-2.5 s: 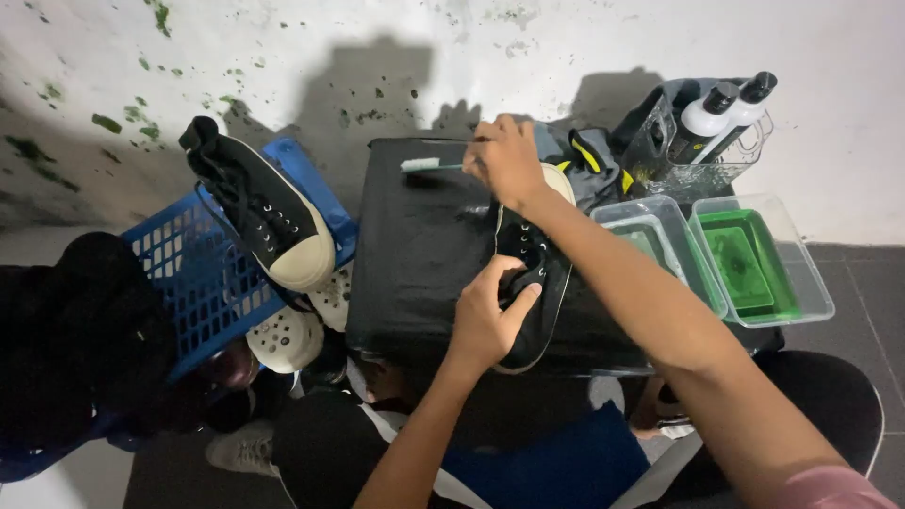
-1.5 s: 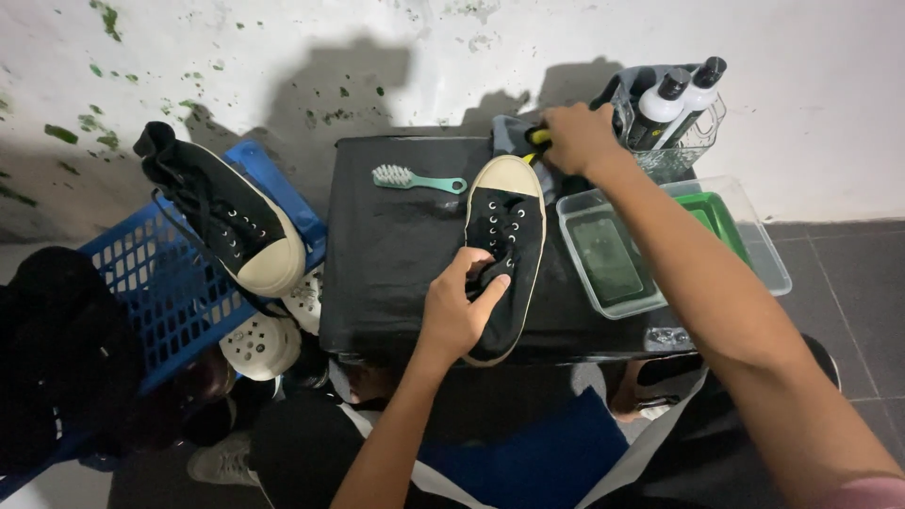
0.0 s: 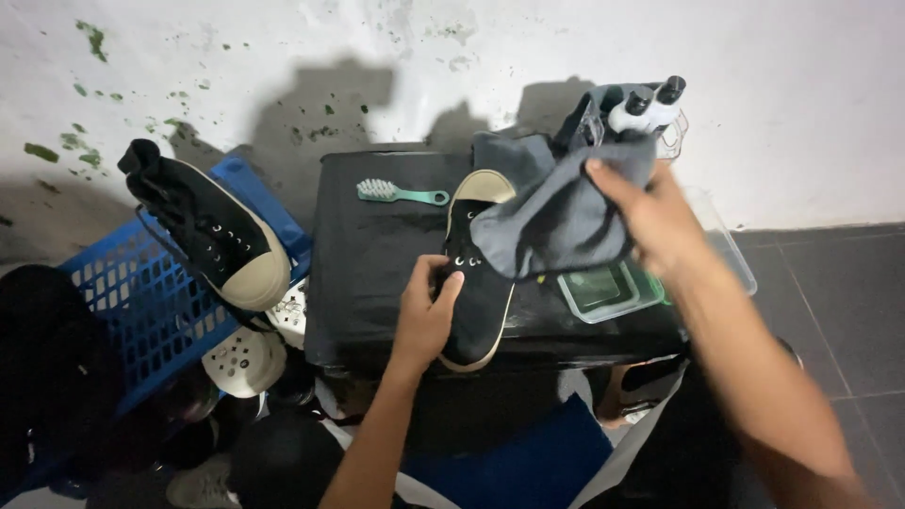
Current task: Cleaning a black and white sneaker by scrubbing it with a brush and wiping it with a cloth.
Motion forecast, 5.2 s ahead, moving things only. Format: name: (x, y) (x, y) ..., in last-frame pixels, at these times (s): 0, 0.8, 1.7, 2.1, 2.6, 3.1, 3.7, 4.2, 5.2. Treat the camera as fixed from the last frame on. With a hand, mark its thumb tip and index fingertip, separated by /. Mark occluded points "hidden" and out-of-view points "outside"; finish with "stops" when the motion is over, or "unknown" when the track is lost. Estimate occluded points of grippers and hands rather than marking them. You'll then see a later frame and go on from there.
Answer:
black and white high-top sneaker: (479, 271) (457, 279) (449, 273) (446, 267) (455, 249) (457, 248) (458, 244) stops
gray and yellow cloth: (566, 215) (479, 286) (465, 303) (502, 313) (466, 304) (466, 293) (485, 251) (515, 245) (483, 290)
left hand: (458, 275)/(452, 265) (461, 281)/(437, 267) (448, 275)/(436, 262) (440, 258)/(415, 247) (443, 248)/(439, 247) (446, 244)/(439, 238) (454, 234)/(447, 229) (463, 226)/(457, 226) (437, 241)/(442, 241)
right hand: (571, 160)/(589, 158) (494, 331)/(487, 268) (471, 318)/(462, 279) (496, 303)/(493, 298) (460, 336)/(447, 302) (461, 321)/(458, 287) (478, 282)/(470, 248) (512, 242)/(517, 278) (472, 337)/(458, 302)

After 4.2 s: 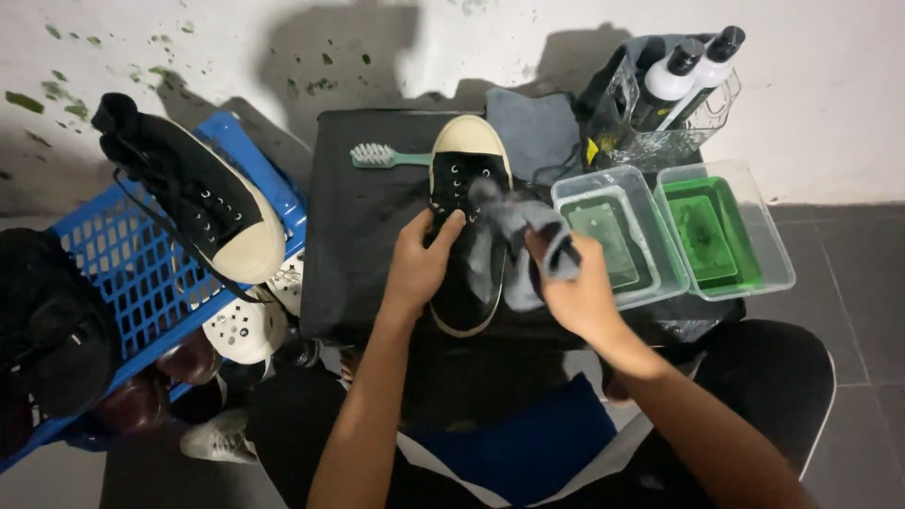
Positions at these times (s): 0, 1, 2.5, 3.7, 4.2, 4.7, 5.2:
black and white high-top sneaker: (468, 225) (468, 219) (471, 224) (474, 231) (469, 234) (459, 243) (467, 237)
gray and yellow cloth: (526, 243) (486, 290) (495, 268) (568, 182) (528, 300) (495, 200) (529, 141)
left hand: (469, 207)/(464, 204) (441, 218)/(447, 216) (442, 214)/(455, 217) (439, 214)/(435, 207) (439, 223)/(447, 227) (469, 234)/(451, 217) (454, 235)/(444, 211)
right hand: (523, 228)/(527, 269) (474, 333)/(460, 293) (537, 313)/(475, 267) (554, 239)/(554, 212) (534, 314)/(501, 273) (513, 265)/(482, 214) (531, 185)/(510, 140)

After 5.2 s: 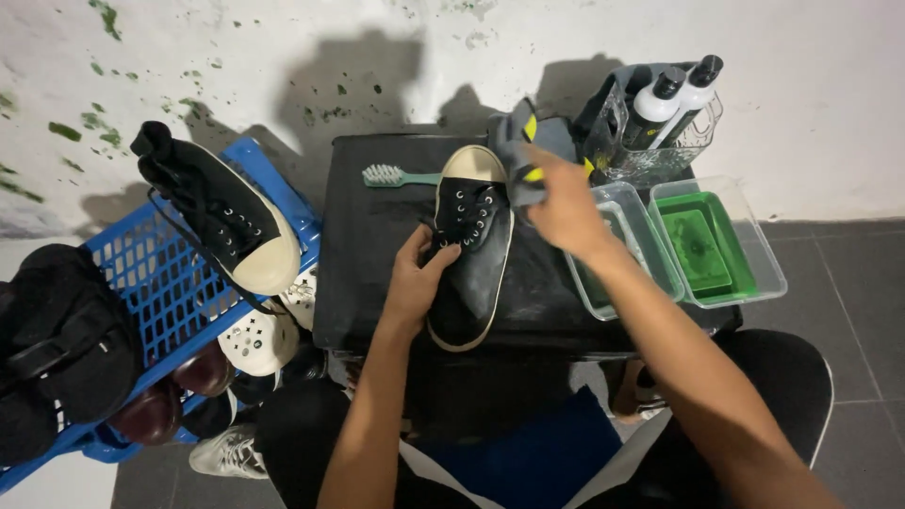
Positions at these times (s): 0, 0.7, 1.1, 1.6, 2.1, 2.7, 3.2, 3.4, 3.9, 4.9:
gray and yellow cloth: (526, 158) (526, 170) (489, 183) (501, 158) (463, 174) (461, 194) (456, 204) (454, 212) (461, 183) (454, 210)
left hand: (457, 245)/(449, 224) (462, 246)/(450, 231) (465, 250)/(456, 244) (462, 250)/(454, 238) (487, 297)/(493, 273) (489, 294)/(494, 276) (489, 293)/(498, 274) (487, 289)/(501, 271) stops
right hand: (529, 198)/(509, 158) (542, 194)/(522, 174) (518, 218)/(487, 194) (514, 191)/(494, 144) (507, 181)/(479, 169) (511, 221)/(451, 203) (504, 226)/(460, 213) (493, 242)/(460, 242) (471, 182)/(455, 155) (473, 249)/(446, 233)

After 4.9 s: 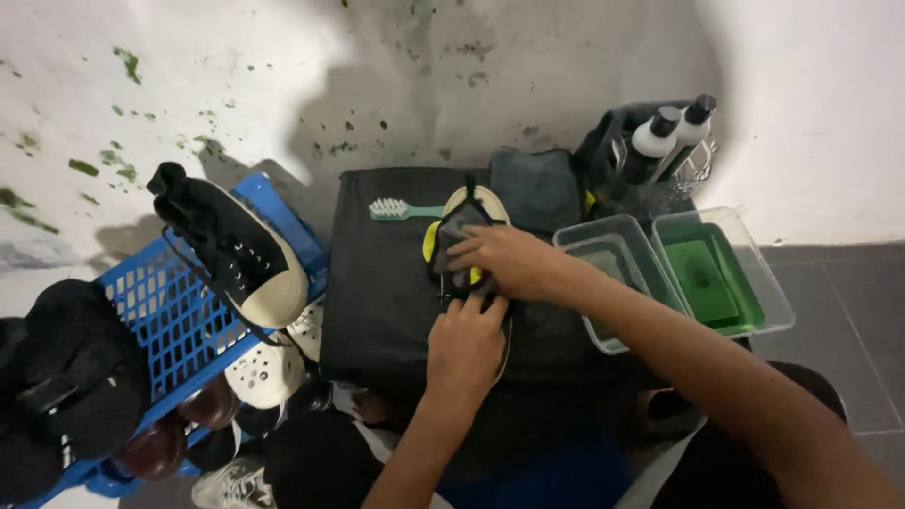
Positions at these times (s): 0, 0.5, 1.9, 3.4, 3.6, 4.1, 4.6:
gray and yellow cloth: (460, 243) (459, 242) (459, 241) (447, 237) (452, 270) (445, 218) (474, 200)
left hand: (489, 321)/(503, 304) (492, 323)/(505, 302) (494, 324)/(501, 295) (495, 319)/(502, 301) (496, 322)/(497, 308) (499, 324)/(501, 301) (502, 336)/(503, 299)
right hand: (479, 282)/(451, 266) (497, 273)/(457, 267) (486, 277)/(463, 271) (455, 250)/(450, 224) (497, 287)/(475, 291) (476, 246)/(459, 235) (489, 200)/(469, 169)

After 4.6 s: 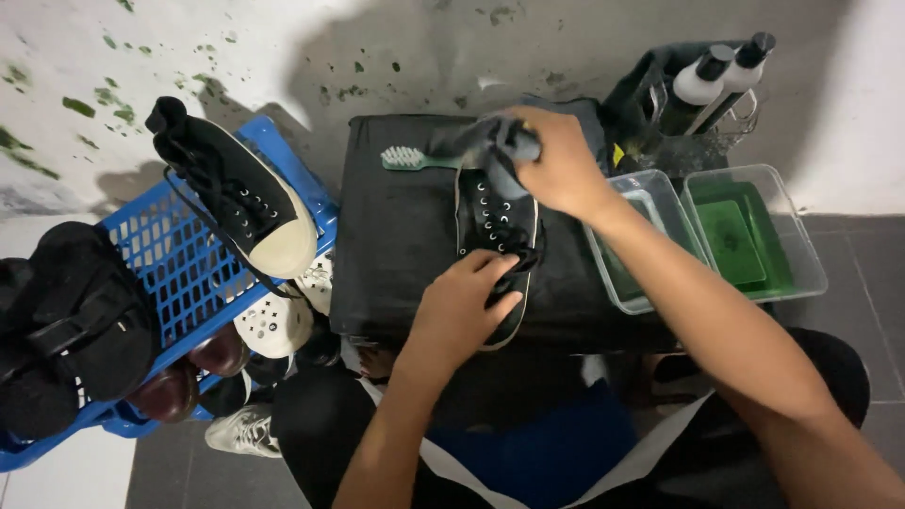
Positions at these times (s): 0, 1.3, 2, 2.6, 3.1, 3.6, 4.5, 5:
black and white high-top sneaker: (498, 238) (492, 244) (492, 241) (491, 241) (490, 246) (488, 237) (468, 219) (461, 223)
gray and yellow cloth: (491, 150) (515, 163) (513, 161) (543, 169) (549, 221) (523, 293) (519, 258) (508, 271)
left hand: (514, 295)/(517, 257) (509, 278)/(493, 267) (503, 267)/(488, 252) (502, 269)/(488, 254) (482, 244)/(474, 240) (467, 246)/(465, 243) (471, 237)/(455, 225) (449, 267)/(504, 232)
right hand: (507, 151)/(486, 115) (545, 196)/(496, 152) (512, 184)/(510, 173) (536, 171)/(541, 177) (558, 223)/(555, 221) (549, 351)/(506, 301) (528, 308)/(504, 238) (480, 318)/(492, 262)

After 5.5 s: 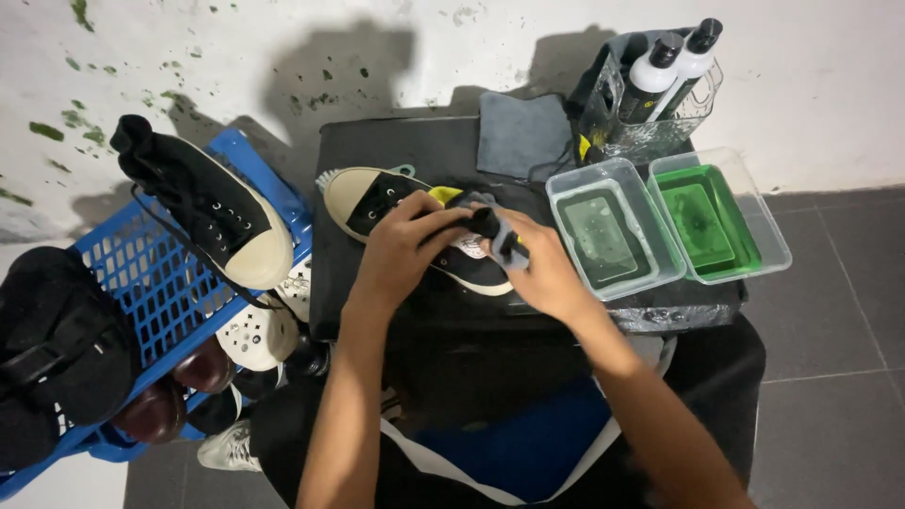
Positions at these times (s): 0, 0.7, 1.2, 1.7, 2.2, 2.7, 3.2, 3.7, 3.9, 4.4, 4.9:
black and white high-top sneaker: (420, 230) (454, 238) (442, 229) (430, 294) (435, 288) (436, 282) (438, 279) (438, 268) (433, 270) (438, 273) (440, 266)
gray and yellow cloth: (488, 226) (551, 136) (539, 81) (458, 198) (460, 208) (494, 153) (490, 274) (468, 210) (471, 281) (461, 227) (517, 302)
left hand: (463, 233)/(469, 214) (467, 171)/(460, 171) (434, 171)/(429, 182) (411, 188)/(396, 189) (406, 178)/(396, 176) (414, 178)/(415, 175) (414, 172)/(401, 172) (411, 166)/(400, 162) stops
right hand: (473, 241)/(472, 218) (558, 87)/(550, 83) (555, 56)/(556, 60) (461, 229)/(447, 156) (470, 257)/(441, 194) (491, 230)/(469, 156) (498, 287)/(496, 267) (487, 281)/(442, 216) (469, 353)/(448, 301) (474, 287)/(433, 218) (533, 311)/(518, 291)

